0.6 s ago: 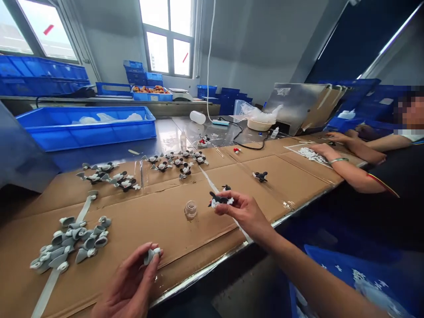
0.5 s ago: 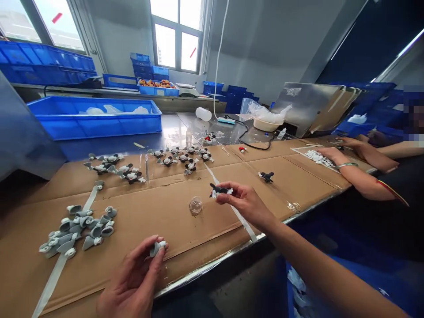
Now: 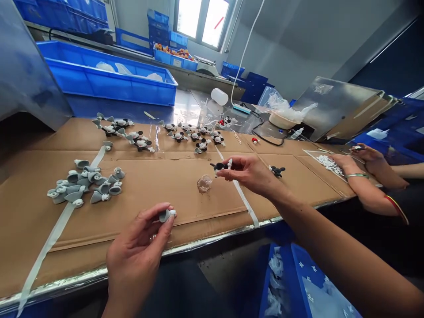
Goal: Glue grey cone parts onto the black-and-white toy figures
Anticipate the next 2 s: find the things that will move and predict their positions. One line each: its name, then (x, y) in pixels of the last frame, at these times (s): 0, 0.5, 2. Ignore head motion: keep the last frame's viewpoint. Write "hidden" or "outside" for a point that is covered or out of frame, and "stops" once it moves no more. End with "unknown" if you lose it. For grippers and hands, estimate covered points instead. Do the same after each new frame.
black-and-white toy figure: (221, 166) (211, 168) (225, 163)

